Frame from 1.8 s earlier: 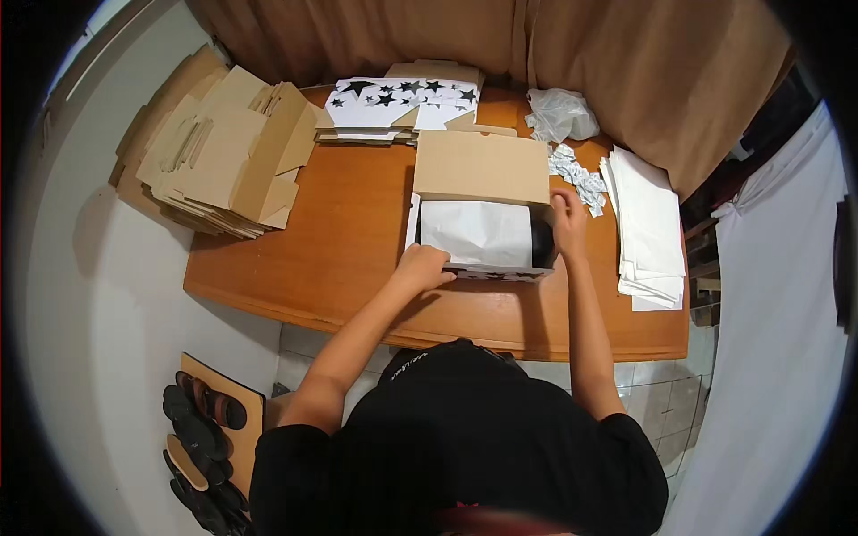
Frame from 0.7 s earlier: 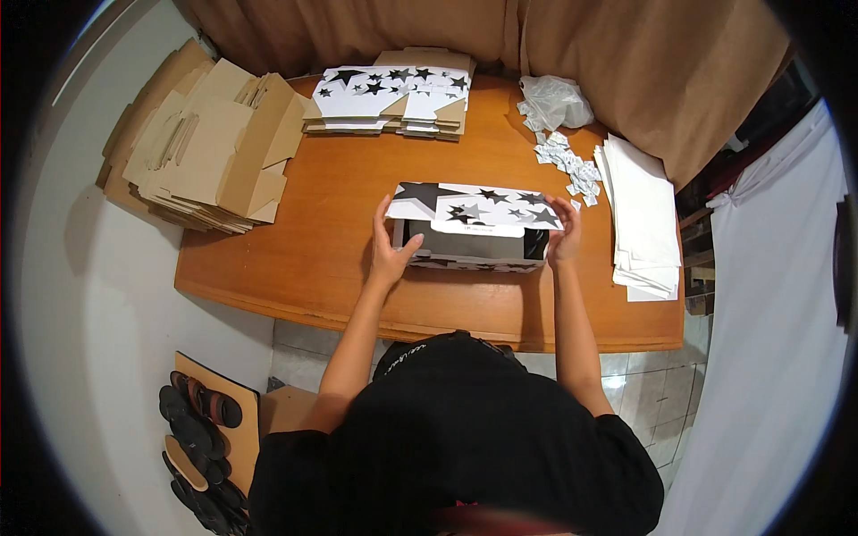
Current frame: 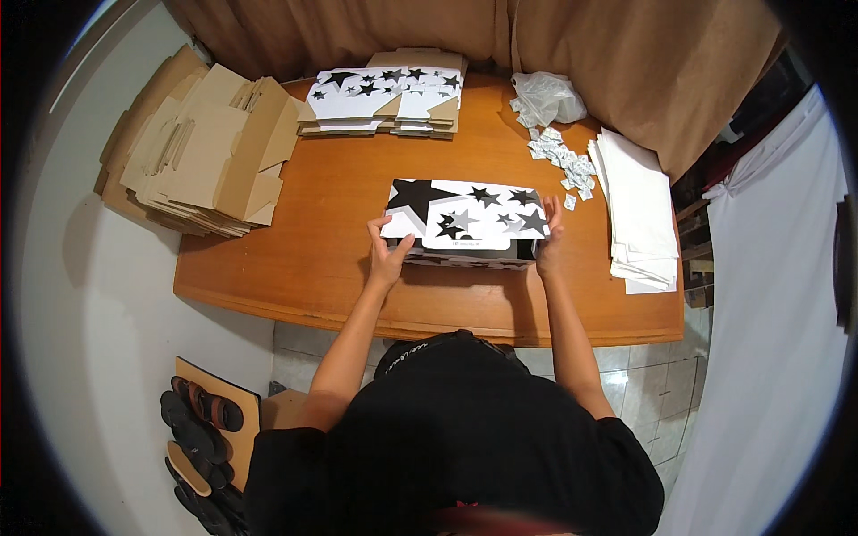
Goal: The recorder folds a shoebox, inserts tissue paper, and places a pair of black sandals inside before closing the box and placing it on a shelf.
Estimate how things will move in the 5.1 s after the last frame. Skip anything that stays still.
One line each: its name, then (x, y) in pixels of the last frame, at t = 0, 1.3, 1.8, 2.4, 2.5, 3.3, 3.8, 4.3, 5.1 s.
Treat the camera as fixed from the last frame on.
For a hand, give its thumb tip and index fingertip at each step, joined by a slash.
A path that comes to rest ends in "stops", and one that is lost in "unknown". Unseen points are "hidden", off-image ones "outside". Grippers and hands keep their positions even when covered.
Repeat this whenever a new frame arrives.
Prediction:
left hand: (411, 236)/(392, 219) (390, 205)/(392, 186) (416, 266)/(408, 254) (454, 282)/(454, 258) (457, 283)/(457, 257) (421, 256)/(416, 235) (428, 257)/(427, 242) (443, 260)/(444, 247) (454, 295)/(450, 277)
right hand: (559, 227)/(553, 197) (541, 223)/(548, 195) (504, 251)/(517, 229) (487, 257)/(499, 230) (487, 256)/(499, 230) (493, 257)/(499, 238) (474, 269)/(470, 258) (464, 273)/(460, 257) (515, 205)/(522, 189)

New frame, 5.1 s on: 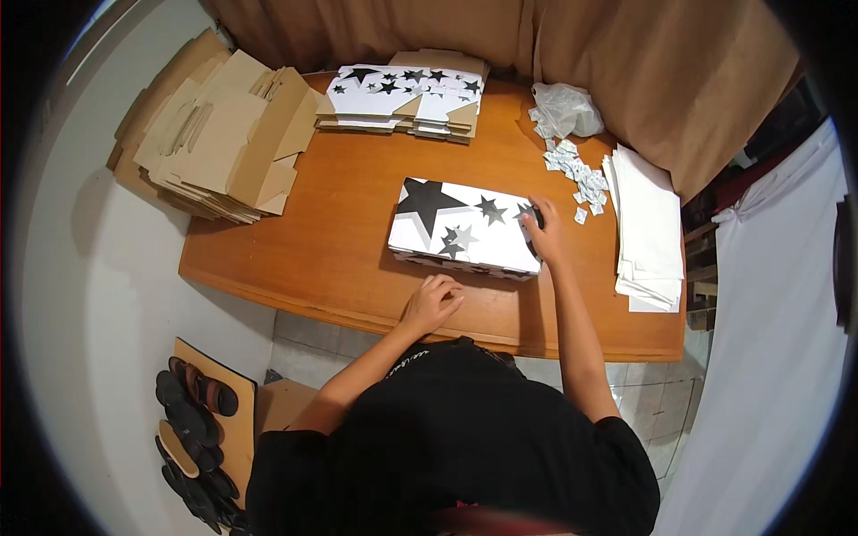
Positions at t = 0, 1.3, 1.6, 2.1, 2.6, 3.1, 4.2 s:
star-patterned shoebox: (465, 226) (279, 340) (161, 418) hidden hidden hidden hidden
left hand: (458, 298)/(456, 281) (299, 410)/(281, 370) (232, 486)/(202, 447) unknown
right hand: (525, 214)/(533, 199) (338, 388)/(324, 321) (262, 486)/(194, 395) unknown

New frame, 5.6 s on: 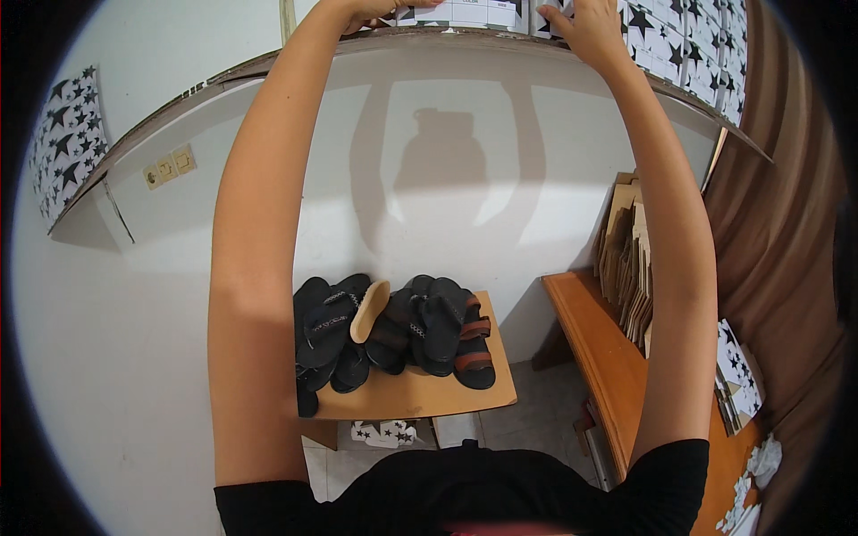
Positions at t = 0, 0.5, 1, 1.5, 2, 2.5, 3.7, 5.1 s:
star-patterned shoebox: (737, 371) (737, 371) (737, 371) (737, 371) (737, 371) (737, 371) (781, 351) (797, 385)
left hand: (441, 2)/outside (441, 6)/outside outside (755, 297)/(750, 259) (726, 419)/(724, 388) (712, 407)/(717, 381) (718, 369)/(717, 369) (727, 426)/(722, 427)
right hand: (548, 8)/outside (547, 23)/outside (605, 81)/(611, 35) (741, 377)/(748, 354) (728, 440)/(729, 436) (719, 424)/(720, 425) (704, 437)/(702, 438) (733, 442)/(729, 449)

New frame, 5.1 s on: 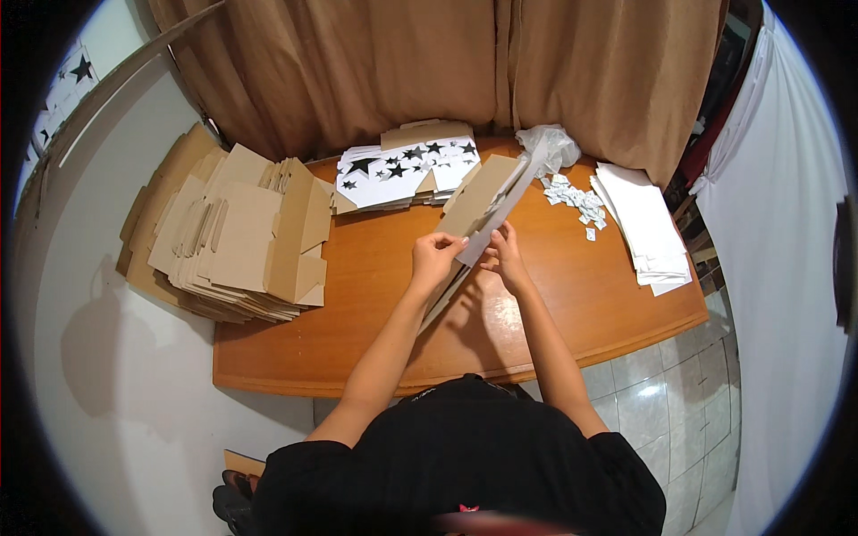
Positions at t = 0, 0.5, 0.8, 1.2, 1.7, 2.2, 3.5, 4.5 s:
star-patterned shoebox: (476, 225) (491, 234) (493, 203) (504, 281) (491, 274) (494, 272) (497, 282) (493, 274)
left hand: (464, 238)/(461, 243) (431, 210)/(428, 219) (414, 228)/(405, 227) (437, 306)/(411, 289) (418, 303)/(396, 283) (455, 304)/(408, 277) (475, 335)/(441, 276) (438, 300)/(410, 282)
right hand: (494, 230)/(501, 223) (521, 266)/(522, 258) (565, 223)/(566, 208) (544, 223)/(521, 211) (515, 251)/(514, 237) (537, 244)/(550, 214) (583, 247)/(574, 249) (520, 275)/(536, 228)

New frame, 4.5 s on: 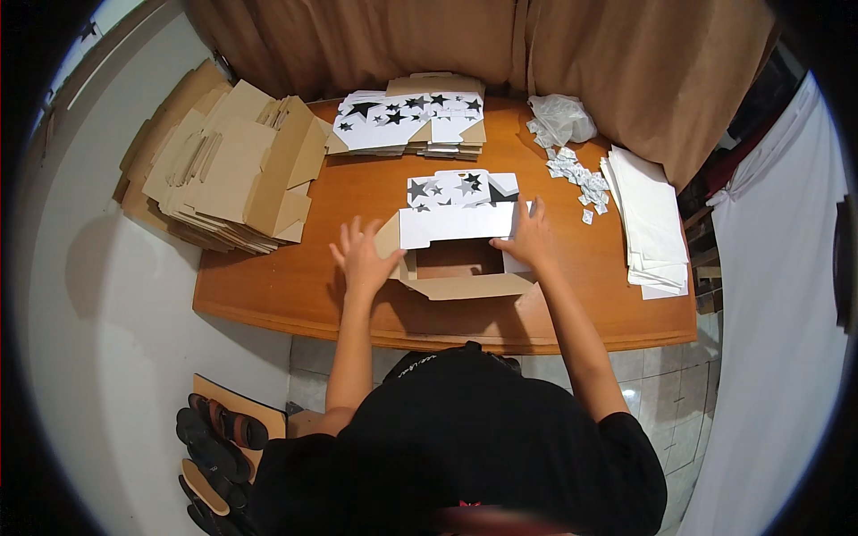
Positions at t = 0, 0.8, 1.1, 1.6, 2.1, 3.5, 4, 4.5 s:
star-patterned shoebox: (463, 236) (467, 233) (469, 234) (471, 233) (468, 235) (453, 193) (470, 227) (473, 209)
left hand: (404, 253)/(380, 231) (449, 280)/(443, 263) (454, 294)/(445, 265) (434, 239)/(421, 226) (437, 247)/(413, 220) (494, 264)/(504, 246) (438, 257)/(421, 231) (414, 249)/(410, 229)
right hand: (497, 243)/(524, 196) (494, 243)/(511, 199) (493, 246)/(513, 203) (514, 218)/(527, 202) (503, 246)/(524, 206) (520, 222)/(528, 220) (528, 230)/(530, 228) (542, 186)/(551, 181)

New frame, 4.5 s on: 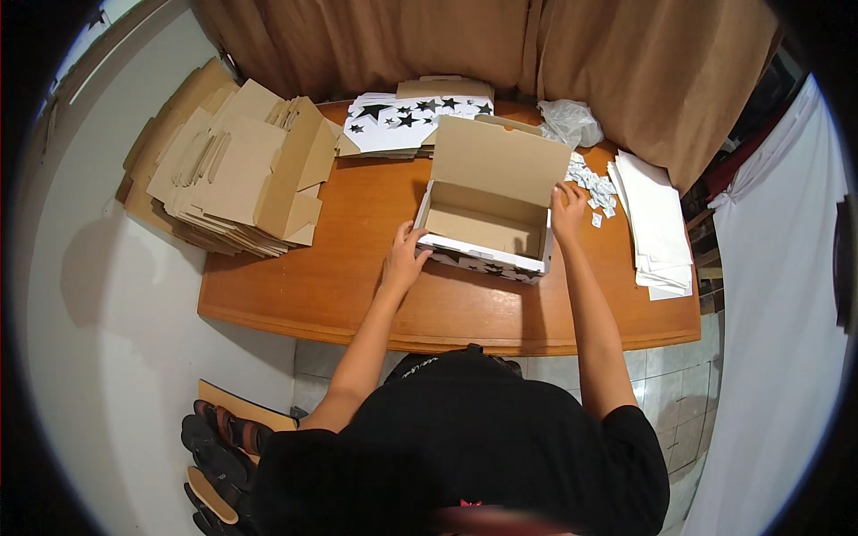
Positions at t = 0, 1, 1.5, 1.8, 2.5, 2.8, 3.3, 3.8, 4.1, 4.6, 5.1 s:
star-patterned shoebox: (489, 212) (484, 221) (485, 218) (498, 214) (513, 204) stops
white tissue paper sheet: (656, 218) (656, 218) (656, 218) (656, 218) (656, 221) (657, 221) (650, 239) (577, 212) (519, 205) (508, 211) (500, 206)
left hand: (429, 252)/(425, 232) (428, 232)/(419, 214) (427, 235)/(420, 212) (439, 241)/(427, 216) (586, 258)/(587, 238) (613, 262)/(617, 247) (611, 225)/(603, 242) (534, 212)/(530, 211) (475, 218)/(467, 212) (523, 249)/(517, 230) (513, 251)/(506, 243)
right hand: (554, 189)/(562, 185) (553, 230)/(557, 219) (544, 240)/(558, 227) (550, 233)/(566, 219) (644, 266)/(653, 253) (643, 265)/(647, 260) (614, 263)/(618, 262) (572, 266)/(574, 259) (550, 221)/(552, 209) (515, 199)/(511, 179) (525, 205)/(520, 183)

